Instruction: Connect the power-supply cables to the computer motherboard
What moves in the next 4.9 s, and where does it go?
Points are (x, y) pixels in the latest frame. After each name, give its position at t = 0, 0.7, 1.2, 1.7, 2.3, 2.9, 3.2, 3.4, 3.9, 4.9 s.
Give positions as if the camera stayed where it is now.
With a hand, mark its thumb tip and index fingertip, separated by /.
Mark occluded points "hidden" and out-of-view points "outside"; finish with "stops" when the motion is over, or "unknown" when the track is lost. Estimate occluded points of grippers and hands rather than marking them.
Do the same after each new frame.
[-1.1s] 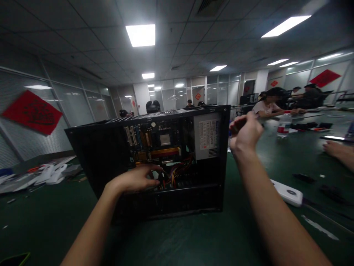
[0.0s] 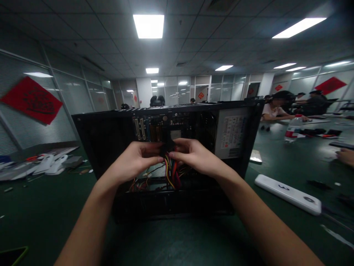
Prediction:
multicolored power-supply cable bundle with black connectors: (171, 167) (175, 167) (178, 167) (177, 166) (177, 165) (177, 165) (175, 165) (175, 166) (176, 167) (179, 174)
left hand: (165, 160)/(169, 147) (168, 160)/(170, 145) (172, 172)/(177, 146) (173, 172)/(175, 150) (177, 174)/(178, 149) (177, 175)/(176, 142) (176, 176)/(175, 144) (177, 180)/(176, 147) (180, 180)/(177, 150) (180, 184)/(173, 162)
right hand: (167, 155)/(164, 150) (170, 155)/(162, 146) (173, 168)/(158, 150) (173, 167)/(162, 135) (176, 168)/(163, 133) (174, 167)/(163, 132) (172, 166)/(163, 132) (172, 168)/(162, 133) (175, 172)/(159, 135) (179, 184)/(159, 142)

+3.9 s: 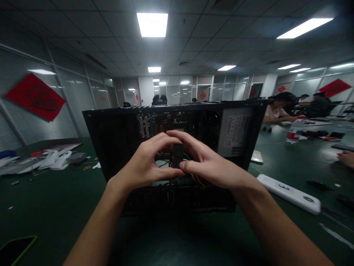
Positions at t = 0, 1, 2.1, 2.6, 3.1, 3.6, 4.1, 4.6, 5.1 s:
multicolored power-supply cable bundle with black connectors: (181, 162) (184, 168) (184, 167) (184, 167) (185, 167) (183, 171) (180, 167) (176, 173) (176, 173)
left hand: (185, 175)/(182, 147) (185, 178)/(178, 157) (187, 181)/(179, 157) (187, 181)/(179, 156) (179, 174)/(180, 149) (174, 170)/(176, 149) (169, 155)/(173, 147) (174, 166)/(170, 174) (174, 168)/(169, 175)
right hand: (181, 167)/(165, 131) (184, 178)/(164, 138) (185, 176)/(165, 138) (184, 175)/(165, 138) (183, 151)/(171, 138) (178, 171)/(168, 167) (180, 154)/(174, 153) (177, 161)/(177, 162) (177, 161)/(177, 162)

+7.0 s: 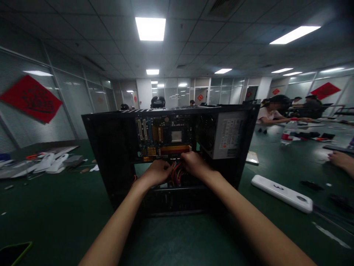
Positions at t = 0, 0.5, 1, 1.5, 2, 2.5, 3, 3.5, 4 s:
left hand: (174, 166)/(172, 175) (170, 162)/(173, 161) (169, 162)/(172, 160) (169, 163)/(173, 163) (170, 160)/(170, 164) (169, 160)/(170, 164) (173, 161)/(171, 164) stops

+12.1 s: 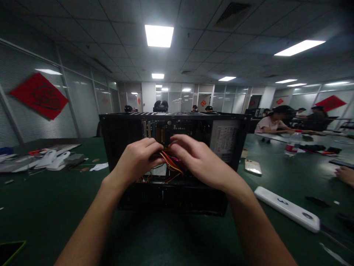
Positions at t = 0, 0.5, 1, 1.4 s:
multicolored power-supply cable bundle with black connectors: (171, 161) (185, 159) (198, 152) (182, 161)
left hand: (162, 157)/(162, 151) (157, 163)/(157, 165) (151, 185)/(146, 188) (157, 165)/(156, 167)
right hand: (172, 147)/(168, 144) (184, 156)/(196, 173) (202, 144)/(212, 168) (179, 150)/(192, 171)

